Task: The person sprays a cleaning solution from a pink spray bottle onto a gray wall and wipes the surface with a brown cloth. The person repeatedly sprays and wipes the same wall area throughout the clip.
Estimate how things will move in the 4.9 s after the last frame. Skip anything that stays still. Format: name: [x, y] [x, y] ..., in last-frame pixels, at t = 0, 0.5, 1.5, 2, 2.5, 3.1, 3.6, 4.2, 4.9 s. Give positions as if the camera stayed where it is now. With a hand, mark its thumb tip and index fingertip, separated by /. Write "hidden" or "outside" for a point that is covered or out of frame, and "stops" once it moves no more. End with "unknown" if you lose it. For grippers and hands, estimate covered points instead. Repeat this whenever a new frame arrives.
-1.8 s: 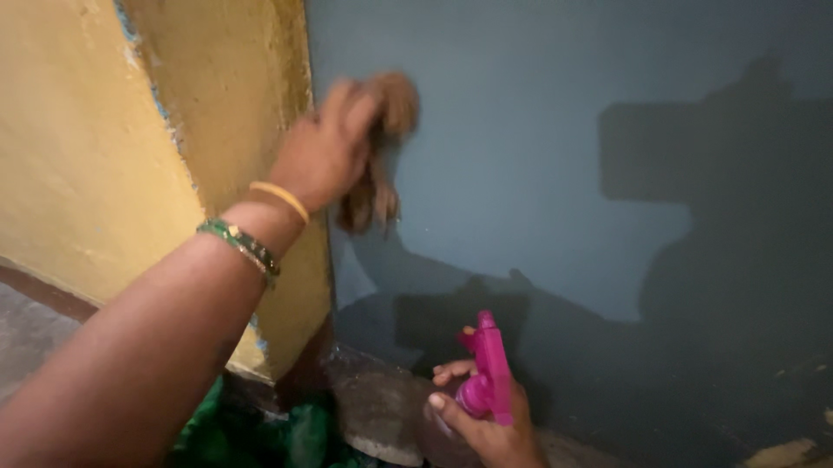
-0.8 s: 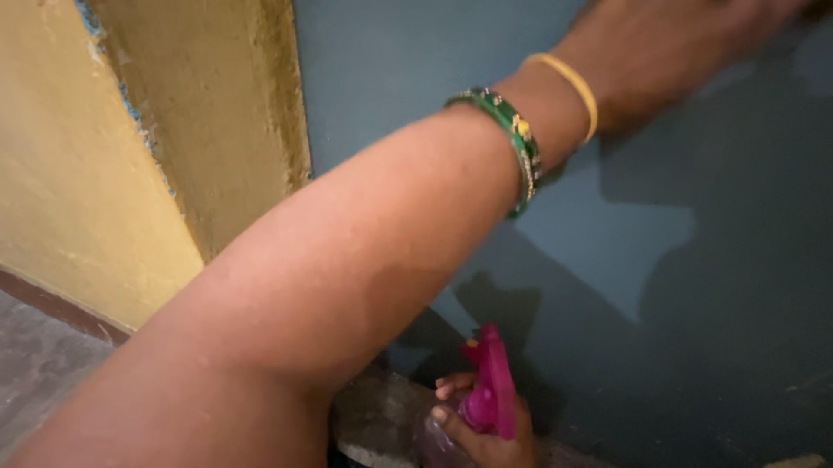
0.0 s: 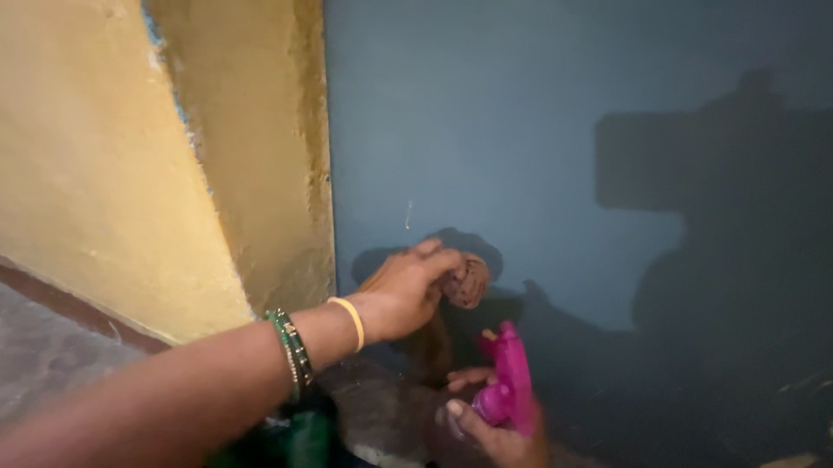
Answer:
pink spray bottle: [487, 407] [500, 374] [484, 227] [473, 221] [437, 226] [441, 235] [451, 239] [446, 248] [452, 243]
brown cloth: [461, 286] [489, 269] [505, 243] [560, 208] outside [445, 158] [452, 175] [460, 193] [425, 103]
left hand: [434, 292]/[461, 273] [488, 306]/[485, 266] [478, 333]/[491, 228] [472, 320]/[485, 217] [454, 315]/[453, 218] [450, 332]/[452, 255] [456, 341]/[454, 264] [454, 342]/[455, 263] [458, 342]/[460, 258]
right hand: [456, 404]/[502, 334] [460, 373]/[486, 317] [577, 186]/[539, 163] [549, 184]/[564, 156] outside [489, 198]/[450, 158] unknown

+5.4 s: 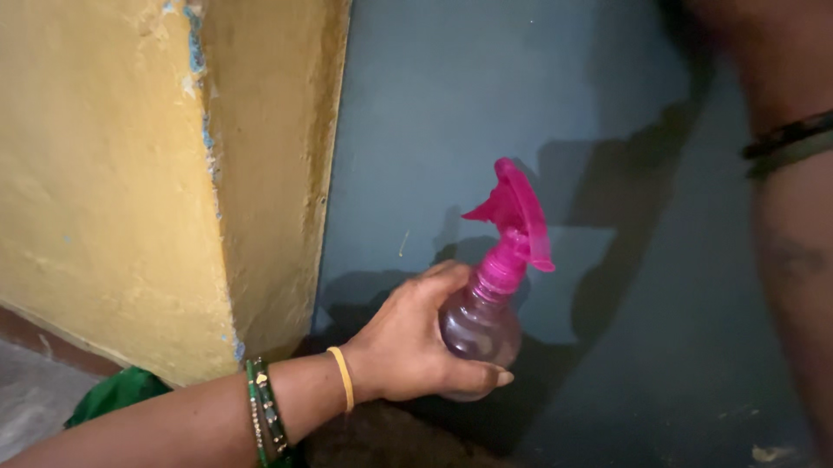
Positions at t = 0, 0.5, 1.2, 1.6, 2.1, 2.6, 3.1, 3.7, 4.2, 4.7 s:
pink spray bottle: [492, 291] [493, 295] [489, 294] [486, 290] [490, 293] [492, 301] [495, 299] [494, 304] [485, 303] [521, 263]
brown cloth: hidden hidden [805, 5] [690, 47] [466, 193] [481, 242] [722, 63] [466, 214] [723, 66] [695, 68]
left hand: [500, 382]/[492, 298] [499, 385]/[490, 307] [497, 384]/[491, 307] [494, 384]/[486, 311] [499, 388]/[496, 308] [495, 391]/[490, 313] [498, 391]/[491, 315] [499, 396]/[495, 315] [491, 400]/[481, 321] [531, 371]/[509, 276]

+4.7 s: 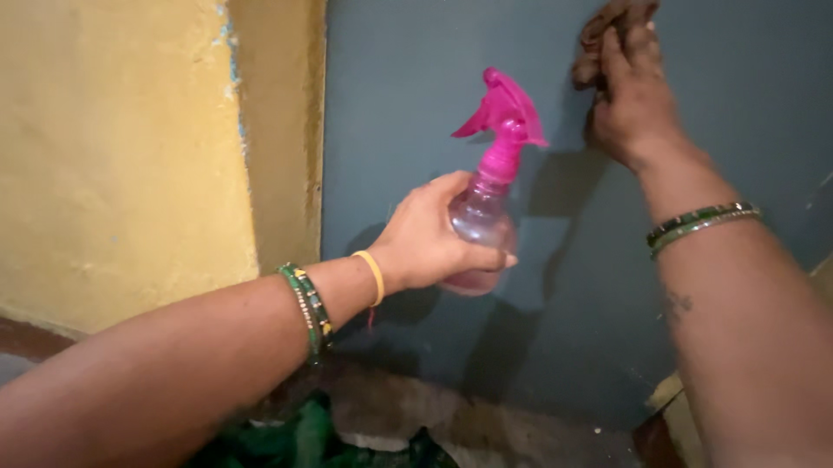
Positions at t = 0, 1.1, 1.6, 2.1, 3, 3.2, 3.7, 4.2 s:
pink spray bottle: [491, 189] [478, 193] [481, 220] [487, 223] [493, 217] [499, 208] [506, 198] [509, 201]
brown cloth: [605, 39] [610, 46] [464, 160] [523, 121] [657, 31] [682, 40] [550, 179] [690, 34]
left hand: [508, 263]/[484, 203] [487, 264]/[493, 206] [482, 289]/[494, 237] [487, 295]/[497, 242] [489, 290]/[501, 238] [501, 276]/[508, 227] [510, 265]/[518, 212] [507, 270]/[518, 218]
right hand: [608, 97]/[611, 30] [593, 101]/[603, 35] [487, 181]/[471, 152] unknown

